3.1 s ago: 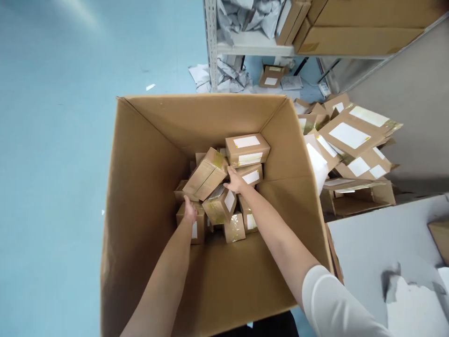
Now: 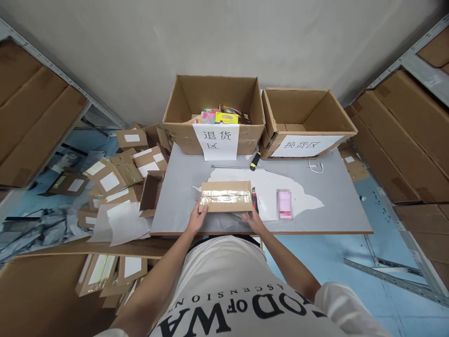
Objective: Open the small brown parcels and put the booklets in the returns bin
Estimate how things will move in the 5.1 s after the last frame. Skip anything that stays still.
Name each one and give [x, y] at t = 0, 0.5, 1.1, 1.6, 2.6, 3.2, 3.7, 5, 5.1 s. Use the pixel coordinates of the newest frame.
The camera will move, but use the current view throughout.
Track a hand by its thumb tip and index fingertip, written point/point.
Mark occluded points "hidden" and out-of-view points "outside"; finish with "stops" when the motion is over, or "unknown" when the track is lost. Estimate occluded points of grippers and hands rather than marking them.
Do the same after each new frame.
left hand: [208, 206]/[205, 198] [208, 211]/[205, 199] [206, 212]/[207, 208] [204, 200]/[207, 200] [204, 215]/[201, 204] [203, 209]/[205, 205] [202, 202]/[202, 195] [200, 209]/[203, 203] [200, 206]/[202, 200]
right hand: [243, 215]/[248, 198] [240, 219]/[247, 202] [245, 212]/[244, 208] [247, 200]/[246, 206] unknown

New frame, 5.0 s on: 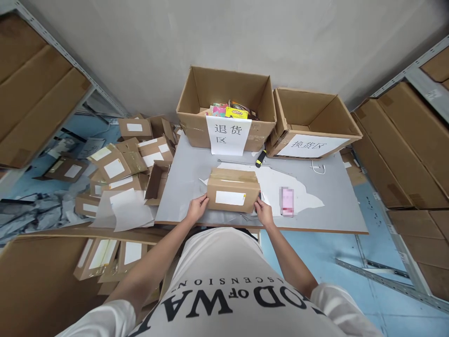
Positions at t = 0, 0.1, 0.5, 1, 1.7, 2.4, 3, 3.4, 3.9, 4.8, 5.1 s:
red and black utility knife: [259, 195] [259, 195] [259, 195] [259, 195] [259, 195] [259, 195] [259, 198] [259, 195] [248, 192] [221, 185] [220, 184]
left hand: [208, 200]/[210, 194] [208, 197]/[209, 192] [209, 195]/[209, 191] [209, 203]/[211, 196] [209, 198]/[210, 192] [214, 194]/[209, 184] [217, 199]/[216, 190] [226, 211]/[226, 197] [224, 212]/[225, 196] unknown
right hand: [256, 203]/[254, 197] [258, 201]/[255, 195] [257, 195]/[255, 195] [257, 204]/[253, 198] [256, 198]/[254, 194] [257, 189]/[253, 193] [255, 205]/[259, 200] [254, 205]/[259, 199] unknown

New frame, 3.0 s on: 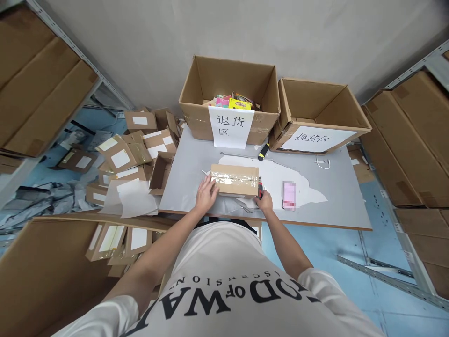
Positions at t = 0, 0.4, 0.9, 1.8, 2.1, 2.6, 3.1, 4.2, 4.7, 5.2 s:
red and black utility knife: [260, 190] [259, 187] [247, 183] [200, 167] [203, 166] [212, 169] [229, 168] [278, 176] [269, 185] [267, 185]
left hand: [218, 189]/[218, 181] [226, 201]/[227, 187] [225, 202]/[226, 187] unknown

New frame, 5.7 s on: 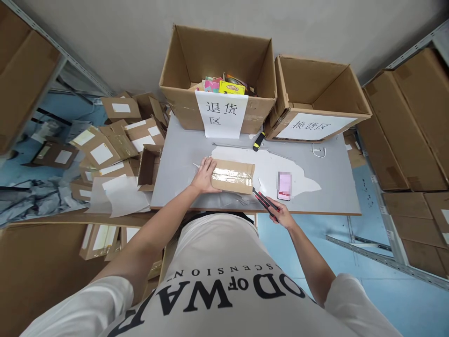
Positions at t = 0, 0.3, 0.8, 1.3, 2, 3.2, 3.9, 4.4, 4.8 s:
small brown taped parcel: [229, 176] [228, 175] [228, 174] [228, 174] [228, 171] [224, 167] [220, 166] [220, 169] [227, 169]
red and black utility knife: [266, 203] [277, 208] [265, 187] [258, 184] [249, 188] [249, 188] [249, 188] [249, 188] [259, 180]
left hand: [222, 193]/[218, 162] [223, 193]/[217, 161] [212, 177]/[204, 160] [201, 166]/[202, 161] [195, 156]/[205, 157] [195, 158]/[210, 165] [199, 177]/[221, 175] [219, 184]/[222, 184] [214, 187]/[216, 152]
right hand: [269, 206]/[265, 196] [279, 209]/[278, 198] [263, 193]/[267, 185] [256, 193]/[260, 185] [258, 170]/[249, 170] [249, 167]/[242, 166] [226, 149]/[228, 155] [240, 149]/[239, 146] [255, 190]/[262, 185]

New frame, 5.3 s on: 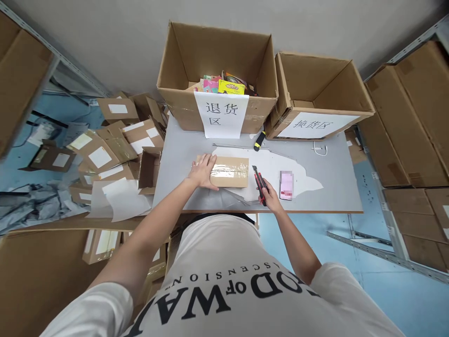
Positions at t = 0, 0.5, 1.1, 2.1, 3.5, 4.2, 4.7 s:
red and black utility knife: [260, 184] [257, 182] [259, 191] [268, 187] [247, 199] stops
left hand: [218, 191]/[217, 157] [218, 190]/[216, 156] [219, 188]/[216, 156] [219, 189]/[215, 160] [224, 206]/[222, 179] [224, 210]/[222, 182] [204, 193]/[206, 166]
right hand: [262, 188]/[263, 178] [260, 186]/[260, 176] [261, 194]/[258, 185] [266, 192]/[269, 183] [227, 167]/[224, 159] [228, 152]/[234, 149] [227, 183]/[225, 167]

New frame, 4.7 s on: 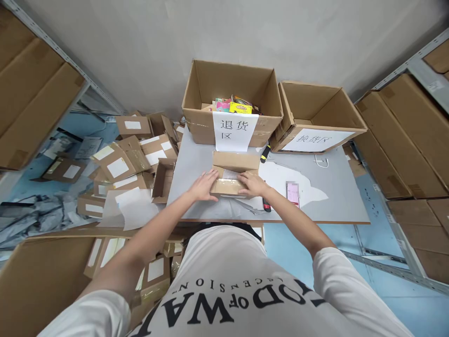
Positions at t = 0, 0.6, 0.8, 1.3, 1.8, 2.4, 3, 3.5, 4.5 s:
left hand: [218, 200]/[220, 174] [211, 192]/[217, 170] [212, 192]/[217, 170] [220, 187]/[223, 188] [229, 193]/[222, 190] [219, 199]/[212, 176] [221, 202]/[212, 175] [227, 199]/[215, 176] [227, 200]/[214, 175]
right hand: [239, 191]/[237, 176] [244, 194]/[241, 193] [243, 205]/[235, 198] [245, 187]/[241, 187] [242, 191]/[244, 187] [255, 190]/[256, 176] [252, 185]/[253, 176] [236, 181]/[241, 179] [241, 177]/[238, 176]

